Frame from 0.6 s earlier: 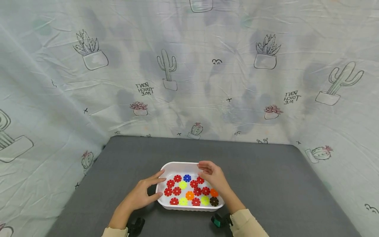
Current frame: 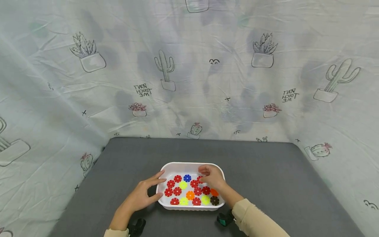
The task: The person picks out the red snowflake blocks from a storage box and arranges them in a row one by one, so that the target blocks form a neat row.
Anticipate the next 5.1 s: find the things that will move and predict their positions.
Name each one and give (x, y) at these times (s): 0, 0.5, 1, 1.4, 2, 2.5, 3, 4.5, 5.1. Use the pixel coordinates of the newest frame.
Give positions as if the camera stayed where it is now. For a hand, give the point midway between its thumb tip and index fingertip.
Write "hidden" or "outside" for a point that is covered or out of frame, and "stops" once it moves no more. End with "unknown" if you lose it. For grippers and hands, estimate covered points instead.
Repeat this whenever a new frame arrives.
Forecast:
red snowflake block: (200, 180) (200, 180) (201, 179) (201, 179) (201, 177) (200, 170) (217, 165) (237, 165) (236, 165)
right hand: (197, 176) (198, 178) (198, 179) (198, 181) (196, 180) (197, 172) (215, 165) (237, 165) (228, 161)

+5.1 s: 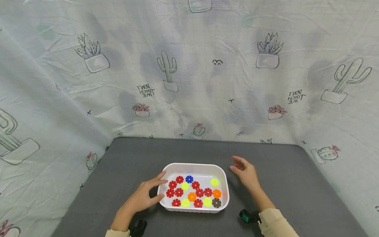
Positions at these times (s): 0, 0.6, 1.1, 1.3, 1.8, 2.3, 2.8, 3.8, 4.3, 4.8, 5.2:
red snowflake block: (208, 192) (208, 192) (208, 192) (208, 192) (207, 192) (206, 191) (206, 189) (205, 179) (221, 172) (241, 167) (248, 168)
right hand: (230, 163) (209, 169) (201, 184) (202, 191) (203, 194) (203, 194) (202, 192) (204, 181) (221, 173) (242, 169) (248, 169)

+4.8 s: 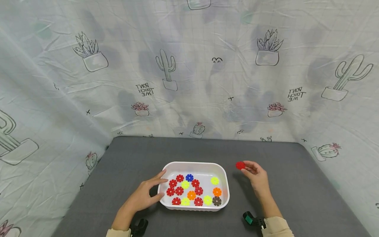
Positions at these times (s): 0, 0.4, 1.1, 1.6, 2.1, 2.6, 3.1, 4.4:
right hand: (242, 167) (249, 167) (249, 166) (250, 166) (244, 165) (228, 164) (201, 168) (193, 181)

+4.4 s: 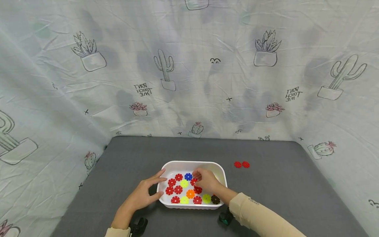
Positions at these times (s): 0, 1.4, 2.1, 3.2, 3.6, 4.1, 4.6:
red snowflake block: (194, 182) (195, 181) (193, 177) (202, 164) (225, 161) (248, 162) (254, 163)
right hand: (191, 181) (190, 184) (190, 179) (202, 165) (225, 162) (247, 164) (255, 163)

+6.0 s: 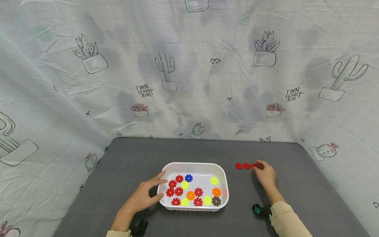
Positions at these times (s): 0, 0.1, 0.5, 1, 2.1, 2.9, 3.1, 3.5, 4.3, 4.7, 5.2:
red snowflake block: (198, 192) (198, 192) (198, 192) (198, 192) (198, 192) (198, 192) (199, 191) (200, 188) (197, 178) (201, 170) (224, 163)
right hand: (255, 164) (252, 164) (236, 164) (217, 167) (193, 187) (194, 194) (194, 195) (194, 193) (194, 180) (200, 171) (224, 164)

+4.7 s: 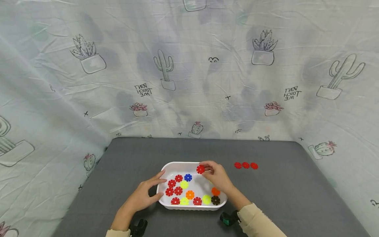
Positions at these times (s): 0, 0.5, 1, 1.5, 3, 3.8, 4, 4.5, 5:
red snowflake block: (200, 169) (223, 162) (248, 162) (261, 165) stops
right hand: (199, 170) (223, 163) (248, 162) (261, 165) (253, 163) (213, 168) (203, 173) (193, 194) (196, 204)

